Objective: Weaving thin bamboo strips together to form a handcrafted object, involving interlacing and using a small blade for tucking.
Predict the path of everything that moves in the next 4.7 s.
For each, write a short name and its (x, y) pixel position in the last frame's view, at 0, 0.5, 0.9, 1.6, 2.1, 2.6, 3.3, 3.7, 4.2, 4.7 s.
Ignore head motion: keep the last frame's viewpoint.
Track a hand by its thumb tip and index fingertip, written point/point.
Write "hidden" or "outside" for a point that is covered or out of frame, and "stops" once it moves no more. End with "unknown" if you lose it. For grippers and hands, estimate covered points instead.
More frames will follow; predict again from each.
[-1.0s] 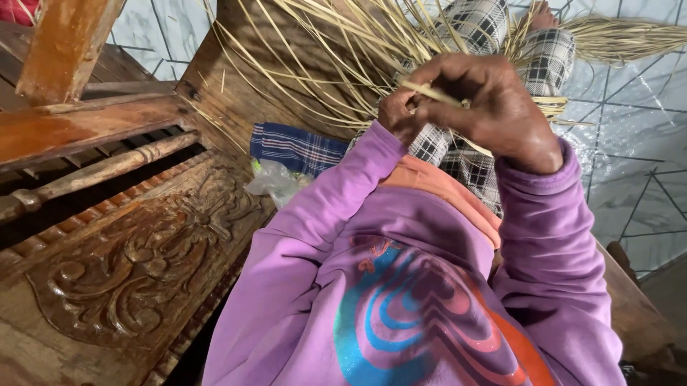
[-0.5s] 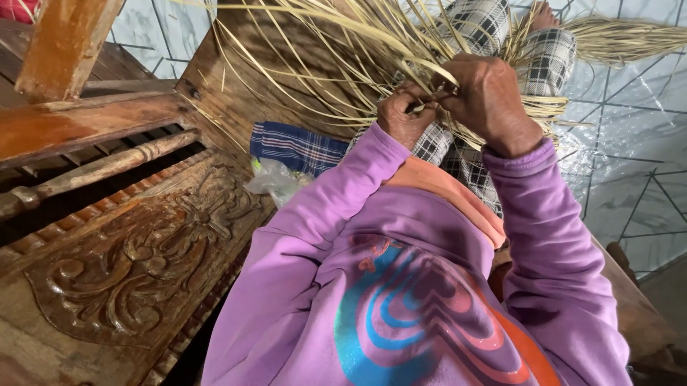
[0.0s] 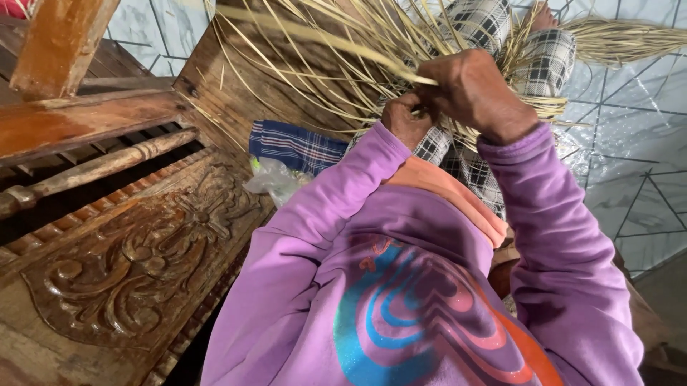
partly woven bunch of bamboo strips: (408, 62) (437, 87) (445, 85) (430, 78) (443, 81) (441, 78) (443, 79) (424, 59) (410, 53) (427, 67)
left hand: (438, 112)/(435, 108) (435, 108)/(433, 103) (436, 103)/(435, 103) (425, 94)/(426, 93) (431, 99)/(426, 104) (428, 102)/(426, 102) (428, 102)/(428, 105) (432, 107)/(429, 106) (430, 108)/(423, 100) (434, 109)/(434, 101)
right hand: (415, 88)/(427, 89) (421, 155)/(428, 154) (412, 162)/(420, 158) (460, 125)/(469, 146) (438, 122)/(449, 120) (438, 120)/(441, 120) (442, 124)/(441, 129) (435, 80)/(430, 84) (413, 94)/(404, 60) (453, 83)/(455, 91)

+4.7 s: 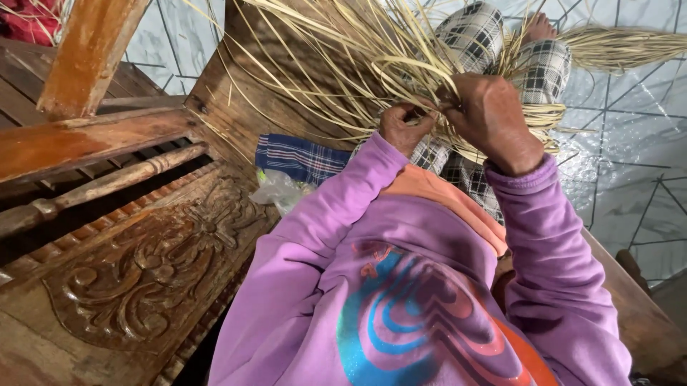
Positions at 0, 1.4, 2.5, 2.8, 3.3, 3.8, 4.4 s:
partly woven bunch of bamboo strips: (424, 80) (455, 102) (445, 97) (444, 95) (446, 95) (450, 94) (440, 96)
left hand: (433, 120)/(433, 112) (440, 116)/(439, 120) (425, 116)/(425, 112) (424, 105)/(424, 105) (442, 116)/(436, 115) (446, 123)/(434, 125) (448, 124)/(445, 123)
right hand: (449, 95)/(451, 102) (422, 174)/(425, 170) (469, 107)/(475, 105) (466, 110)/(471, 99) (465, 115)/(471, 99) (525, 103)/(531, 108) (454, 114)/(468, 106)

